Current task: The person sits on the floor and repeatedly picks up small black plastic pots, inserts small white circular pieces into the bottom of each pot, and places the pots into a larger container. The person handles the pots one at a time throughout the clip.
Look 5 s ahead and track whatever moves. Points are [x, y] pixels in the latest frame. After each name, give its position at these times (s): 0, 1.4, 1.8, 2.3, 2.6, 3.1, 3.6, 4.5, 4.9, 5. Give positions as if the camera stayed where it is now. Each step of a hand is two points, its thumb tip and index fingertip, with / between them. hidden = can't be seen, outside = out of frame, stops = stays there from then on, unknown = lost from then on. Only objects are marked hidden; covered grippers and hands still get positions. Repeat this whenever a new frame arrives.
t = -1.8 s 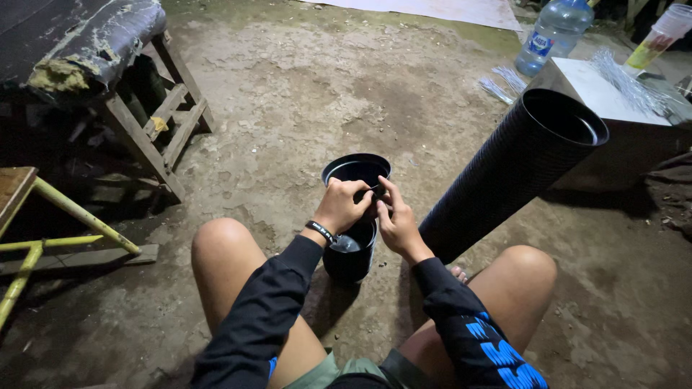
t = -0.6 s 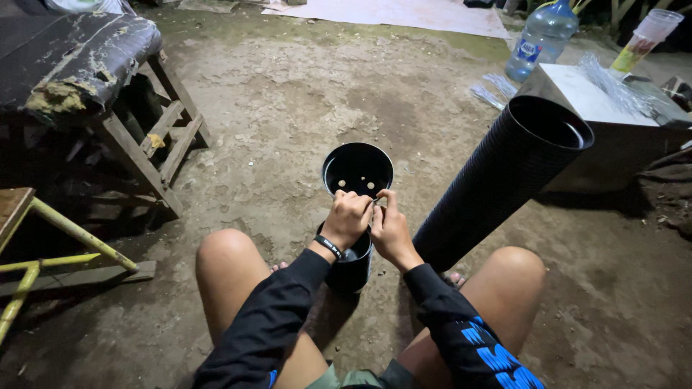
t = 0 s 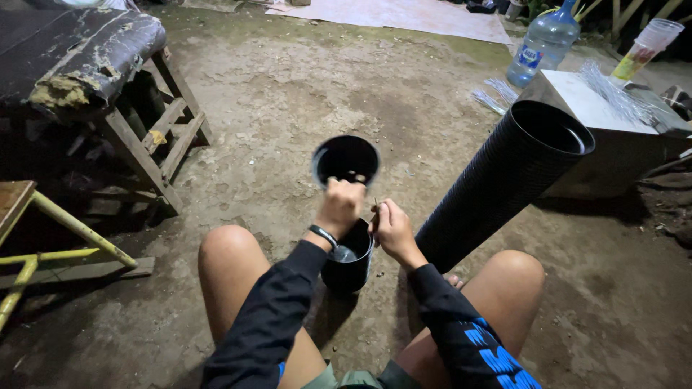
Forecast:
small black plastic pot: [346, 164] [363, 194] [362, 184] [364, 183] [364, 183] [365, 184] [365, 185] [359, 186] [360, 180] [360, 178]
small metal tool: [376, 205] [404, 205] [382, 213] [378, 208] [378, 207] [378, 206] [378, 207] [374, 196] stops
left hand: [361, 194]/[360, 197] [354, 212]/[358, 207] [373, 217]/[371, 211] [370, 213]/[368, 209] [371, 214]/[369, 209] [372, 213]/[367, 211] [372, 212]/[368, 210] [368, 200]/[364, 201] stops
right hand: [380, 205]/[373, 211] [393, 206]/[398, 187] [374, 214]/[377, 207] [381, 211]/[382, 206] [381, 209]/[382, 205] [379, 209]/[381, 206] [380, 210]/[382, 208] [375, 212]/[379, 185] [375, 212]/[378, 189] [376, 212]/[378, 192]

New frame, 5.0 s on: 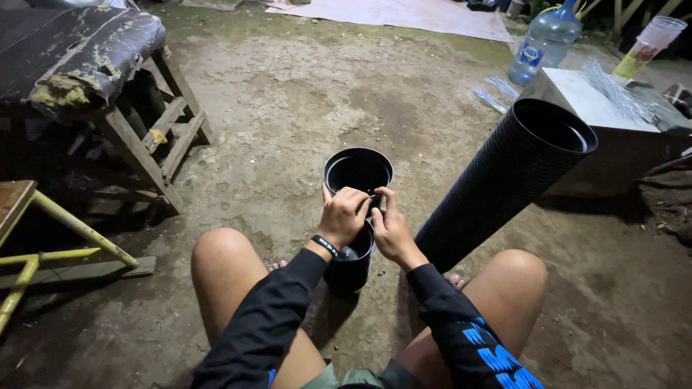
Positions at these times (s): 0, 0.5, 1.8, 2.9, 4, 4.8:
small black plastic pot: [359, 177] [363, 172] [364, 185] [550, 126] stops
small metal tool: [375, 198] [377, 200] hidden [522, 170] [386, 214] hidden
left hand: [369, 202]/[366, 200] [371, 203]/[370, 202] [368, 207]/[366, 204] [339, 266]/[347, 265] [350, 274]/[350, 274] [351, 267]/[352, 266]
right hand: [375, 211]/[378, 191] [376, 207]/[380, 194] [384, 215]/[392, 191] [511, 159]/[532, 145] [376, 215]/[380, 204] [360, 249]/[359, 238]

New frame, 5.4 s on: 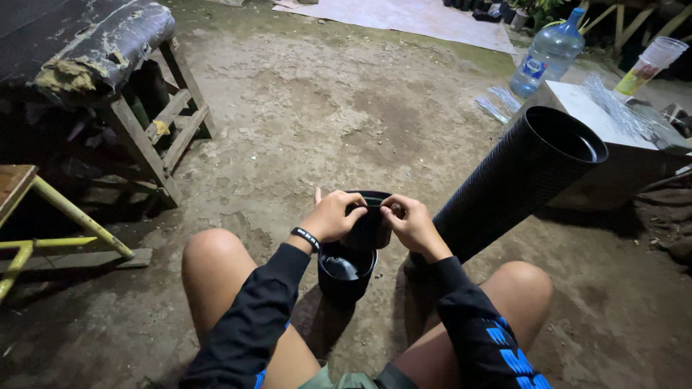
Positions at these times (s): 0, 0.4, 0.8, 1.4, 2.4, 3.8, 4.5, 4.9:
small black plastic pot: [365, 219] [362, 210] [366, 212] [365, 206] [363, 171] [368, 199] [375, 213] [378, 203]
small metal tool: hidden [388, 202] [376, 201] hidden [378, 202] hidden hidden [426, 205]
left hand: [366, 213]/[363, 208] [363, 195]/[360, 192] [367, 198]/[364, 195] [369, 200]/[364, 199] [374, 207]/[370, 206] [373, 216]/[372, 213] [336, 203]/[344, 197] [343, 212]/[347, 205]
right hand: [383, 210]/[385, 210] [390, 204]/[392, 181] [378, 210]/[383, 184] [376, 210]/[381, 185] [379, 210]/[383, 198] [379, 218]/[380, 210] [404, 224]/[403, 219] [414, 207]/[414, 193]

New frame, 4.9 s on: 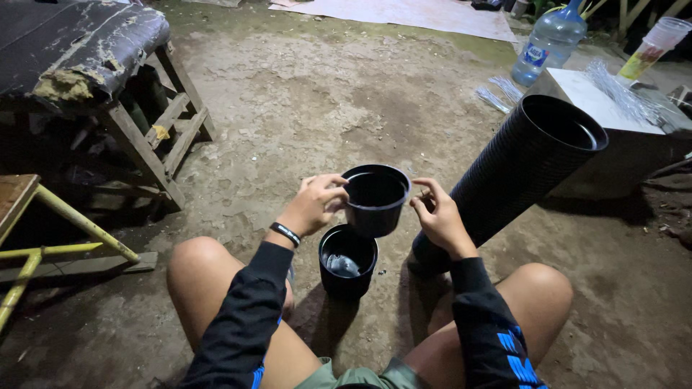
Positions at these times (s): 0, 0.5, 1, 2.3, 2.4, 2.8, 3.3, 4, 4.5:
small black plastic pot: [376, 199] [353, 188] [360, 191] [353, 187] [353, 187] [354, 181] [356, 176] [354, 171] [361, 201]
small metal tool: [424, 199] [380, 212] [379, 210] [374, 197] [373, 197] [374, 201] [377, 201] [375, 200] hidden
left hand: [340, 208]/[344, 202] [371, 217]/[366, 212] [372, 215]/[370, 209] [369, 203]/[364, 201] [369, 203]/[365, 202] [371, 206]/[367, 206] [372, 207]/[367, 209] [370, 206]/[366, 207] [371, 214]/[368, 212]
right hand: [412, 201]/[411, 187] [374, 214]/[374, 207] [379, 211]/[382, 207] [376, 211]/[379, 185] [376, 213]/[378, 186] [376, 211]/[377, 194] [376, 208]/[378, 195] [376, 205]/[377, 206] [376, 219]/[378, 204]

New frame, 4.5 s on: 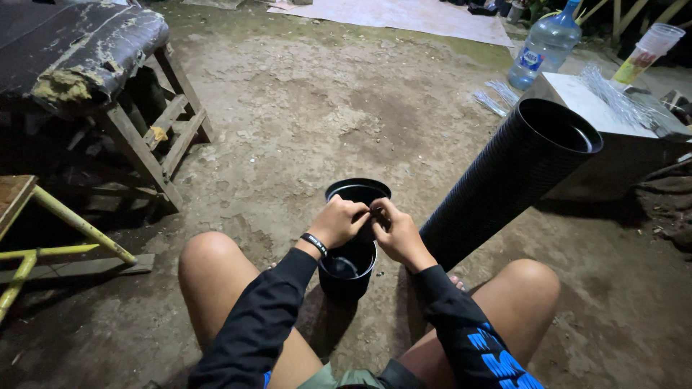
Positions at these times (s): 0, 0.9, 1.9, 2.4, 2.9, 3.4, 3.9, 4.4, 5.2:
small black plastic pot: [358, 203] [370, 204] [363, 179] [362, 180] [363, 180] [362, 181] [355, 185] [354, 185] [358, 172]
left hand: [368, 216]/[365, 214] [340, 212]/[342, 205] [368, 208]/[366, 204] [368, 208]/[365, 205] [369, 208]/[365, 206] [369, 208]/[365, 206] [364, 200]/[360, 198] stops
right hand: [372, 221]/[374, 206] [395, 221]/[396, 213] [381, 204]/[383, 199] [381, 204]/[382, 198] [381, 203]/[383, 198] [380, 203]/[382, 198] [381, 206]/[382, 182] [373, 211]/[375, 186] [373, 209]/[376, 194]

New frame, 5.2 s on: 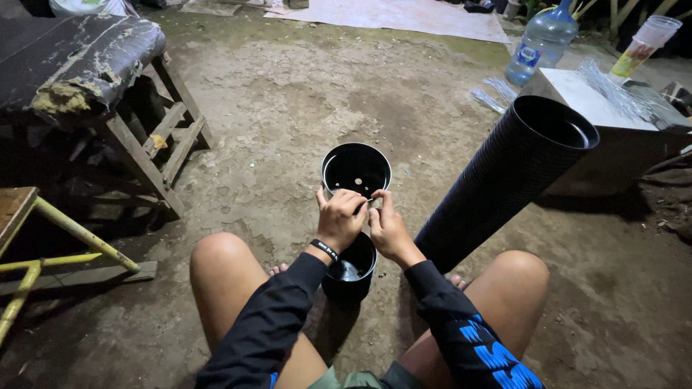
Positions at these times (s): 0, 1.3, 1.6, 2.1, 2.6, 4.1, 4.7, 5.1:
small black plastic pot: [357, 175] [359, 165] [330, 154] [406, 137] [553, 120] stops
small black plastic pot: [349, 259] [349, 259] [349, 259] [349, 259] [343, 255] [359, 226] [367, 208] [366, 208]
small metal tool: [372, 200] [379, 198] [371, 211] [454, 185] [570, 148] hidden [375, 197] [373, 196]
left hand: [366, 205]/[364, 203] [368, 202]/[367, 197] [345, 185]/[343, 182] [367, 219]/[364, 189] [345, 287]/[345, 285] [353, 212]/[352, 206] [364, 198]/[362, 194] [364, 198]/[361, 195]
right hand: [372, 211]/[375, 196] [372, 203]/[383, 196] [367, 212]/[369, 214] [429, 175]/[431, 167] [553, 140]/[572, 130] [378, 212]/[389, 187] [374, 207]/[374, 183] [373, 209]/[374, 184]

